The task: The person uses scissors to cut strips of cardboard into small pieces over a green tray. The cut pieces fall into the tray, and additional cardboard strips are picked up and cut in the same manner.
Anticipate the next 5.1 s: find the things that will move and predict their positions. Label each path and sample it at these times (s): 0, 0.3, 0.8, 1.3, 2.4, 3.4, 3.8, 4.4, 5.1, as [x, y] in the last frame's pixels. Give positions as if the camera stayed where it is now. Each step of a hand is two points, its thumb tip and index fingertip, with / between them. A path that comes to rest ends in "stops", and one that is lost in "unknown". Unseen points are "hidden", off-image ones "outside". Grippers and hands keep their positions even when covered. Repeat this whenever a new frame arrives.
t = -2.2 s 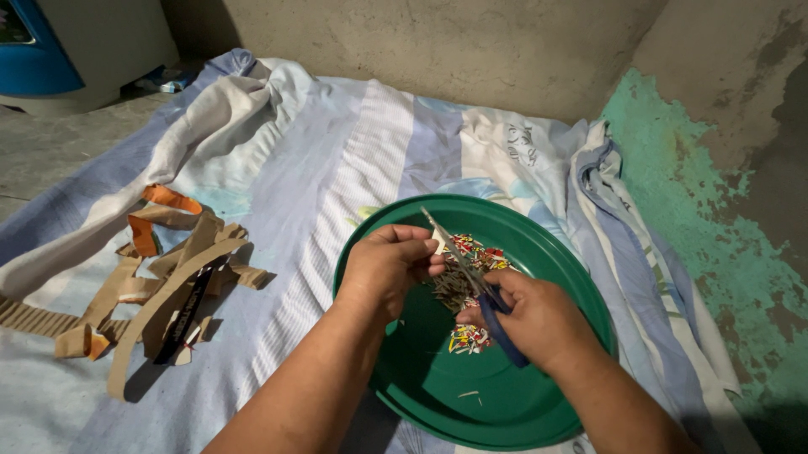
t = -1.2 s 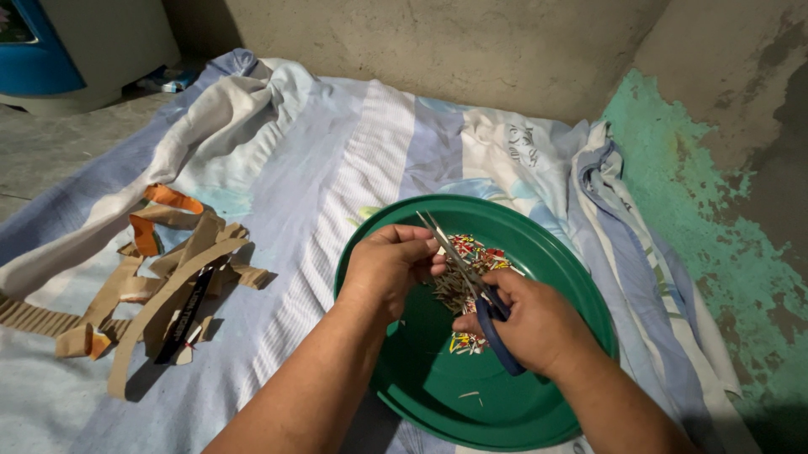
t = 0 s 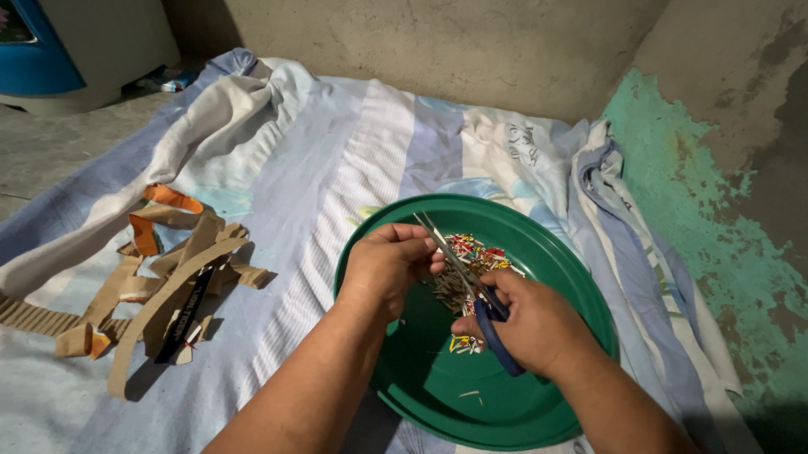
right hand: [454, 329]/[481, 291] [453, 329]/[479, 294] [471, 314]/[473, 288] [462, 319]/[477, 290] [453, 324]/[485, 289] [454, 333]/[480, 288] [449, 329]/[485, 282] [460, 316]/[473, 289] [465, 314]/[477, 287]

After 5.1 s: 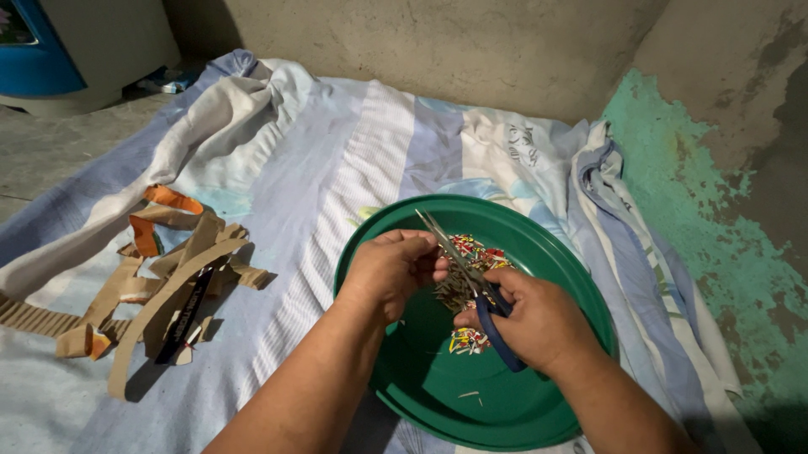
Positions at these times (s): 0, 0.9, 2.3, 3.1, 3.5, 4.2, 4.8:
long brown cardboard strip: [155, 299] [155, 299] [155, 299] [155, 299] [151, 309] [197, 276] [392, 316]
left hand: [428, 236]/[435, 240] [425, 235]/[433, 243] [426, 237]/[433, 246] [309, 226]/[307, 219] [229, 237]/[209, 226] [264, 222]/[268, 217] [423, 248]/[427, 237]
right hand: [466, 314]/[477, 287] [461, 320]/[478, 284] [478, 300]/[472, 281] [456, 318]/[479, 290] [453, 318]/[480, 289] [467, 317]/[481, 278] [457, 323]/[479, 289]

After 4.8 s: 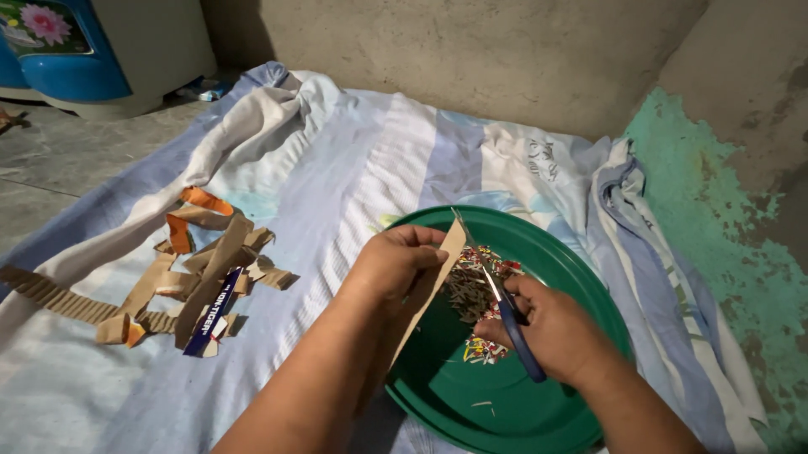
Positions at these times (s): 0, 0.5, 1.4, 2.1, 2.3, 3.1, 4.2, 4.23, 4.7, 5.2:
left hand: [443, 253]/[448, 242] [455, 260]/[457, 253] stops
right hand: [475, 327]/[497, 296] [476, 324]/[502, 297] [474, 327]/[504, 290] [482, 317]/[516, 284] [475, 325]/[500, 294] stops

